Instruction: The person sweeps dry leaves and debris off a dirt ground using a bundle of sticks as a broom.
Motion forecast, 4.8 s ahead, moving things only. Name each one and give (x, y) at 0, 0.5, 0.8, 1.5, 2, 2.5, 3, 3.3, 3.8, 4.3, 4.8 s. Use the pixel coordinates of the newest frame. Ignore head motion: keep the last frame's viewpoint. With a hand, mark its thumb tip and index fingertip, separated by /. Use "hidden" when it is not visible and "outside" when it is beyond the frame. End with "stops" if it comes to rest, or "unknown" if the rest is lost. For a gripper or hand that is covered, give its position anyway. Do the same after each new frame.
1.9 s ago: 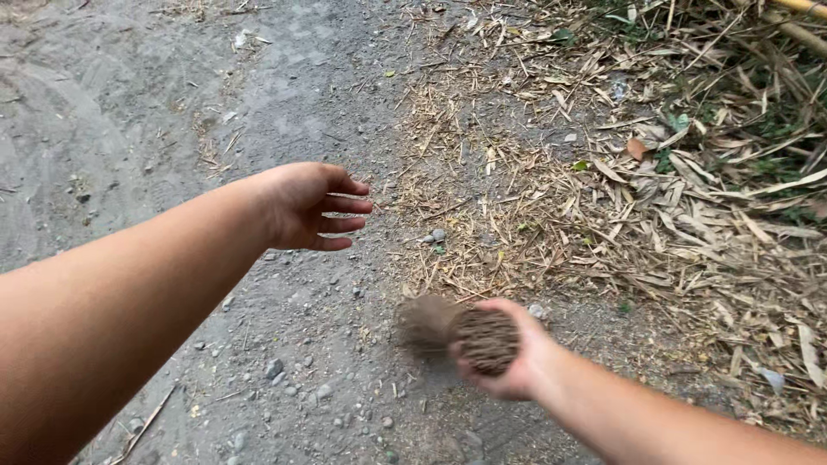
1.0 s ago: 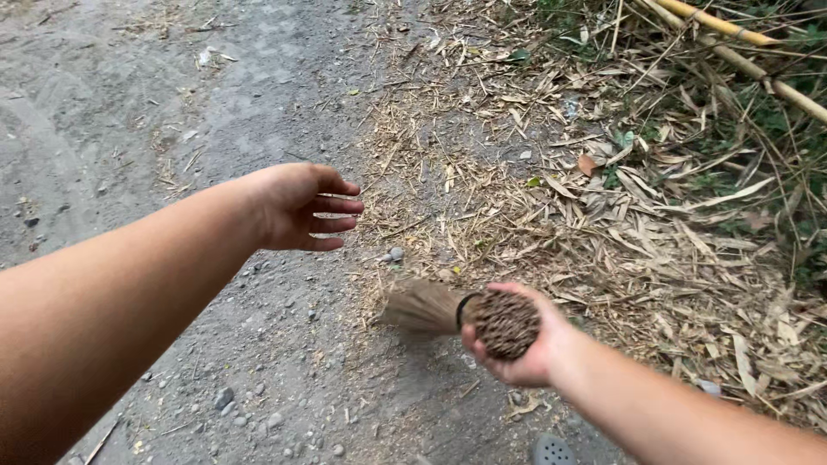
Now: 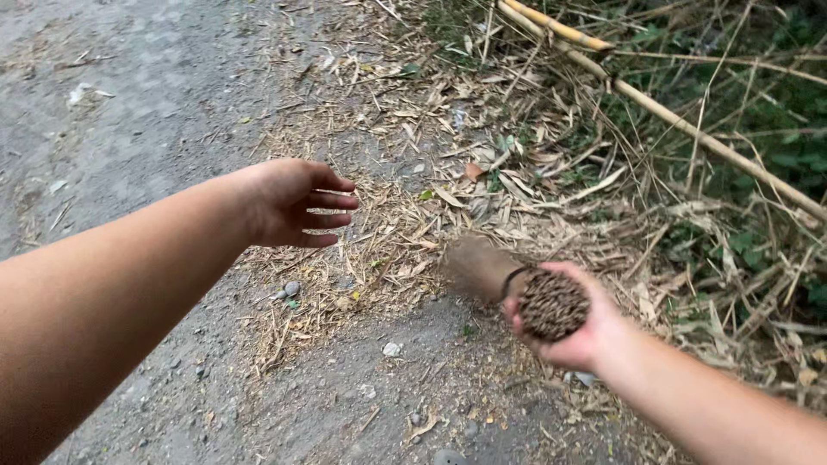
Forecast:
stick bundle broom: (519, 287) (640, 320) (703, 312) (710, 430) outside outside outside outside outside outside outside
left hand: (339, 181)/(351, 192) (369, 166)/(381, 182) (397, 167)/(404, 181) (556, 189)/(560, 211) (714, 252)/(713, 276) (756, 269)/(753, 299) (744, 280)/(741, 309) (750, 295)/(748, 320) outside outside outside
right hand: (547, 269)/(521, 294) (674, 312)/(653, 327) (683, 300)/(659, 303) (801, 430)/(741, 425) outside outside outside outside outside outside outside

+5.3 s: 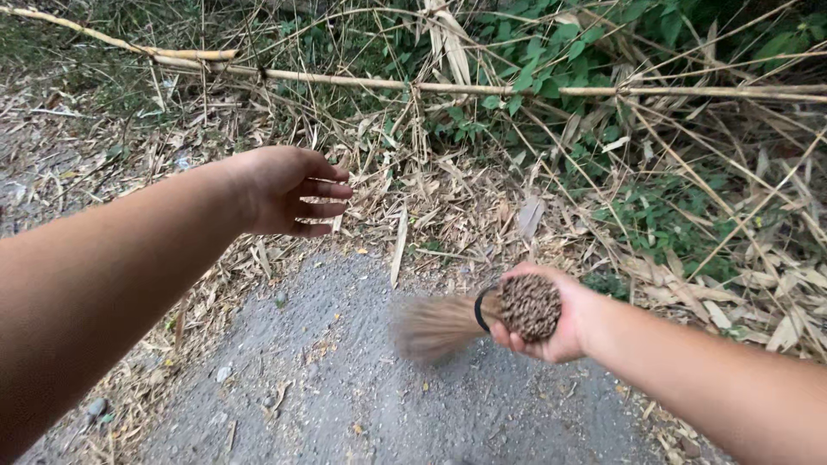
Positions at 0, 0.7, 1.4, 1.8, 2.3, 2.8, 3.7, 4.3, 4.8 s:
stick bundle broom: (486, 313) (524, 255) (491, 246) (339, 318) (333, 280) (157, 411) (94, 422) (153, 320) (36, 426)
left hand: (333, 167)/(343, 181) (329, 165)/(345, 183) (277, 189)/(287, 201) (206, 197)/(218, 207) (70, 254)/(87, 264) outside/(2, 307) outside outside outside
right hand: (504, 274)/(496, 312) (530, 237)/(509, 259) (471, 245)/(469, 259) (357, 275)/(342, 310) (322, 268)/(325, 285) (174, 358)/(171, 403) (100, 384)/(103, 412) (128, 338)/(137, 349) (20, 396)/(27, 427)

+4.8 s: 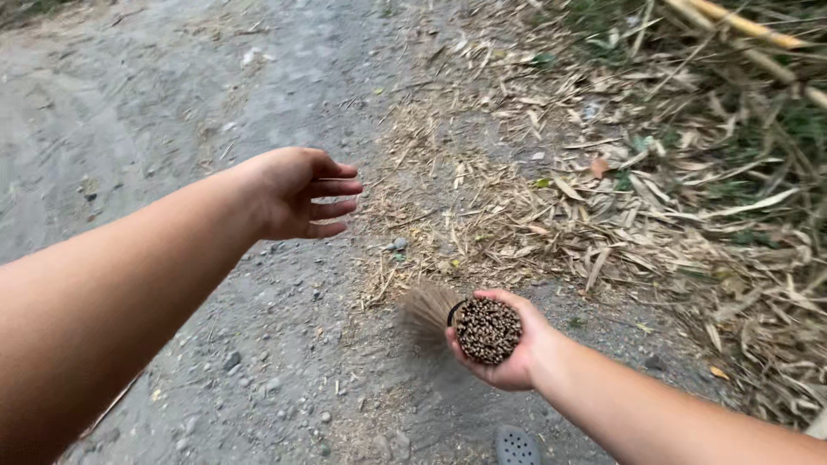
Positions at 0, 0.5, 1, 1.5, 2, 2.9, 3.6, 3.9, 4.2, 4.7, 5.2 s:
stick bundle broom: (465, 323) (663, 222) (367, 246) (418, 246) (369, 223) (678, 173) (586, 207) (732, 207) outside (662, 213) outside
left hand: (342, 168)/(353, 175) (368, 150)/(380, 158) (249, 147)/(263, 151) (192, 154)/(204, 159) (207, 144)/(221, 151) (456, 65)/(465, 72) (513, 51)/(523, 61) (518, 50)/(528, 60) (539, 41)/(549, 52) (566, 49)/(575, 60) (557, 37)/(566, 50)
right hand: (477, 290)/(458, 315) (630, 224)/(615, 231) (377, 219)/(368, 237) (442, 228)/(435, 250) (375, 206)/(368, 226) (689, 160)/(676, 173) (619, 187)/(596, 208) (777, 196)/(757, 207) (825, 143)/(802, 152) (710, 201)/(666, 211) (825, 177)/(792, 188)

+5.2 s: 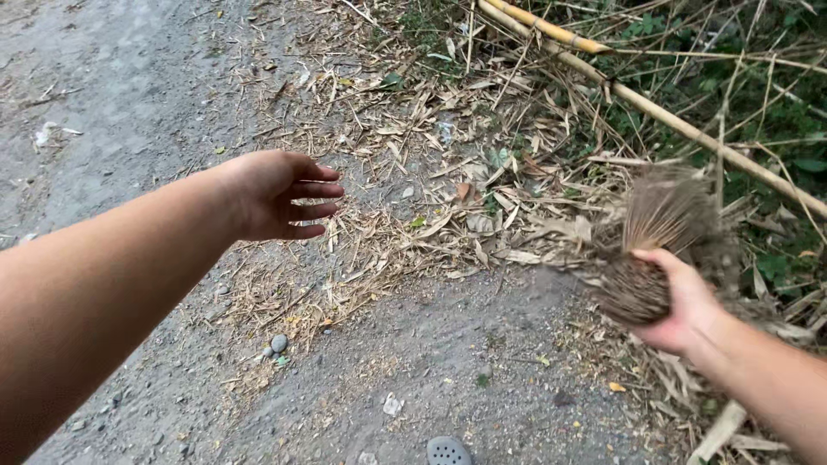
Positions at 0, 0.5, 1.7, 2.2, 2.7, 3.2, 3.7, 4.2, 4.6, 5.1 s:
stick bundle broom: (650, 252) (404, 326) (111, 426) (282, 289) (91, 364) (294, 238) (159, 252) (193, 275) (181, 216) (80, 282)
left hand: (318, 165)/(334, 178) (227, 195)/(244, 200) outside outside outside outside outside outside outside outside
right hand: (639, 252)/(617, 253) (413, 299)/(395, 320) (121, 386)/(117, 411) (276, 273)/(280, 279) (106, 333)/(93, 355) (299, 224)/(304, 236) (149, 235)/(165, 259) (227, 249)/(207, 266) (147, 218)/(168, 227) (89, 261)/(84, 275)

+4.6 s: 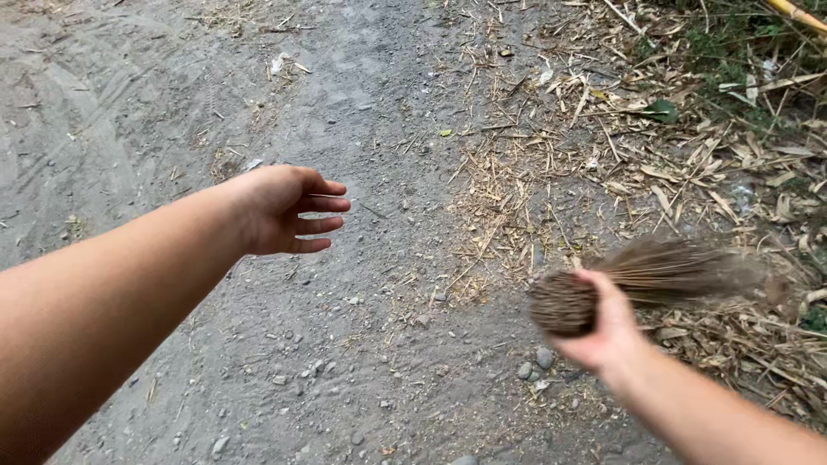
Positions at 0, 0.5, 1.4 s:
stick bundle broom: (618, 284) (448, 309) (506, 215)
left hand: (327, 184)/(342, 193) (354, 162)/(369, 173) (409, 91)/(418, 99)
right hand: (575, 271)/(562, 277) (460, 284)/(452, 301) (520, 196)/(502, 218)

